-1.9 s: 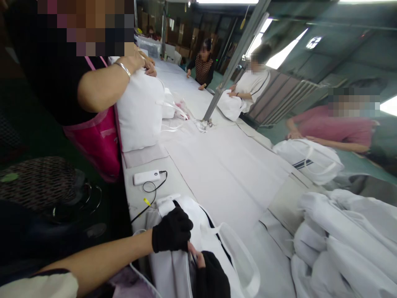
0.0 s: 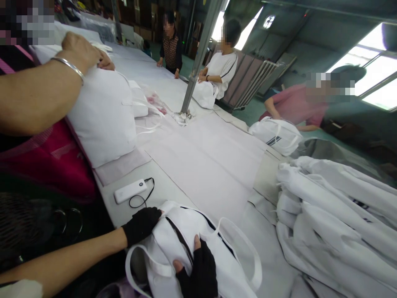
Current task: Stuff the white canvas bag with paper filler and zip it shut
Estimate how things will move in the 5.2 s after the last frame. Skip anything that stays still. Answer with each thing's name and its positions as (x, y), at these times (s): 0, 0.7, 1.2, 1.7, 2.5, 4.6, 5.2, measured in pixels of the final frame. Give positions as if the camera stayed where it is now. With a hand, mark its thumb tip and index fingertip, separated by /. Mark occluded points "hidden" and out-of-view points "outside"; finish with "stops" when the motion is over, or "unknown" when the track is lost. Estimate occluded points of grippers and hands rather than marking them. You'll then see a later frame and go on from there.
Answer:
white canvas bag with green and navy stripes: (195, 257) (199, 256) (213, 270) (209, 266) (205, 261) outside outside
right hand: (178, 260)/(198, 237) (183, 266)/(200, 243) (192, 239)/(204, 223) (193, 223)/(189, 220) (193, 222)/(190, 215) outside outside

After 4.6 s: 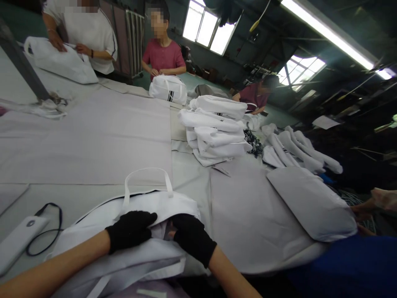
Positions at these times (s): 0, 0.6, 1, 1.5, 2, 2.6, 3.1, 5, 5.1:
white canvas bag with green and navy stripes: (130, 240) (131, 241) (134, 230) (126, 232) (126, 233) (124, 231) (122, 230) (132, 226) (130, 227)
left hand: (143, 230)/(154, 215) (165, 217)/(174, 208) (164, 215)/(168, 206) (162, 230)/(167, 215) (159, 221)/(167, 213) (158, 223)/(166, 215) (158, 224)/(165, 215) (184, 206)/(182, 203) (185, 204)/(182, 202)
right hand: (172, 231)/(172, 228) (165, 232)/(171, 234) (170, 210)/(172, 215) (194, 209)/(198, 203) (191, 206)/(193, 208) (201, 205)/(200, 201) (199, 204)/(200, 200) unknown

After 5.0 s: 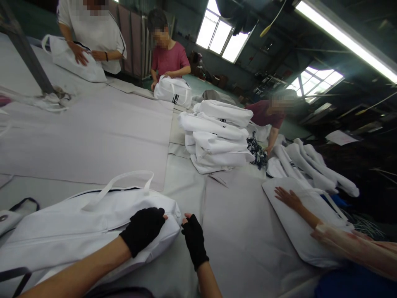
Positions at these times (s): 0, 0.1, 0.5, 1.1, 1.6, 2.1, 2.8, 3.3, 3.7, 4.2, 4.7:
white canvas bag with green and navy stripes: (93, 236) (93, 237) (91, 241) (89, 242) (90, 242) (97, 232) (121, 221) (109, 226) (103, 231) (96, 237) (87, 233)
left hand: (161, 218)/(161, 214) (162, 215)/(161, 213) (158, 216)/(159, 208) (158, 212)/(156, 218) (159, 211)/(155, 219) (153, 212)/(150, 217) (150, 214)/(149, 219) (155, 208)/(154, 219) (149, 243)/(156, 224) (138, 233)/(134, 231) (140, 219)/(141, 209)

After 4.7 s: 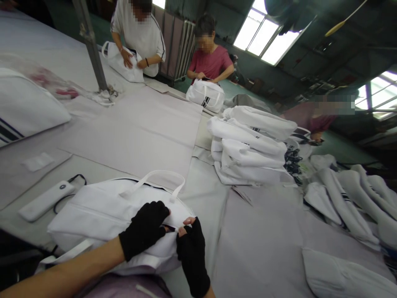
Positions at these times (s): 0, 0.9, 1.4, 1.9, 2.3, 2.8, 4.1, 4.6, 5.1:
white canvas bag with green and navy stripes: (123, 225) (128, 222) (131, 228) (133, 231) (132, 230) (129, 229) (133, 231) (147, 236) (159, 236)
left hand: (166, 224)/(168, 213) (149, 207)/(154, 208) unknown
right hand: (183, 227)/(185, 226) (178, 221)/(175, 214) (180, 235)/(181, 222) (199, 235)/(193, 233) (201, 233)/(193, 237) (201, 231)/(196, 231) (204, 235)/(198, 234) (214, 249)/(206, 253) (225, 248)/(217, 252)

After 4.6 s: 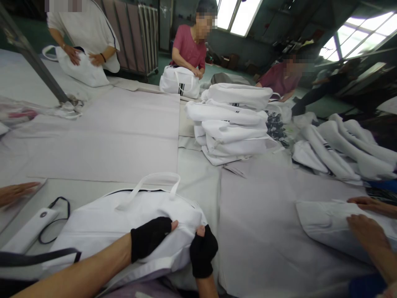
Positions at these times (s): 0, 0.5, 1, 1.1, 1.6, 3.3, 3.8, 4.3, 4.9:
white canvas bag with green and navy stripes: (130, 236) (145, 232) (145, 235) (144, 235) (161, 232) (138, 197) (128, 205) (126, 275) (127, 268)
left hand: (178, 219)/(177, 234) (191, 223)/(182, 232) (177, 226)/(172, 232) (176, 226)/(172, 228) (166, 222)/(168, 208) (101, 178)/(94, 169) (98, 176)/(96, 170) (130, 254)/(131, 217) (169, 244)/(172, 219)
right hand: (203, 228)/(198, 234) (215, 224)/(209, 230) (214, 224)/(210, 226) (214, 226)/(209, 228) (224, 219)/(220, 222) (189, 176)/(191, 172) (185, 182)/(185, 179) (190, 240)/(201, 218) (178, 237)/(185, 222)

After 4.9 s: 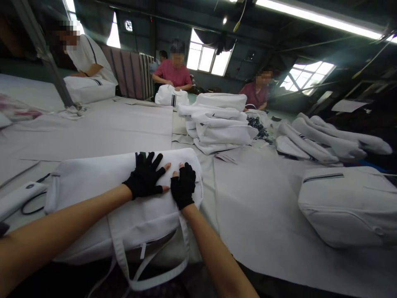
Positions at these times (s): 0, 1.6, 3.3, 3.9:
white canvas bag with green and navy stripes: (124, 203) (118, 211) (130, 189) (131, 172)
left hand: (167, 188)/(169, 164) (173, 217)/(179, 185) (79, 146)/(70, 128) (112, 152)/(115, 139)
right hand: (175, 176)/(181, 166) (159, 248)/(157, 252) (183, 166)/(191, 150) (129, 138)/(137, 124)

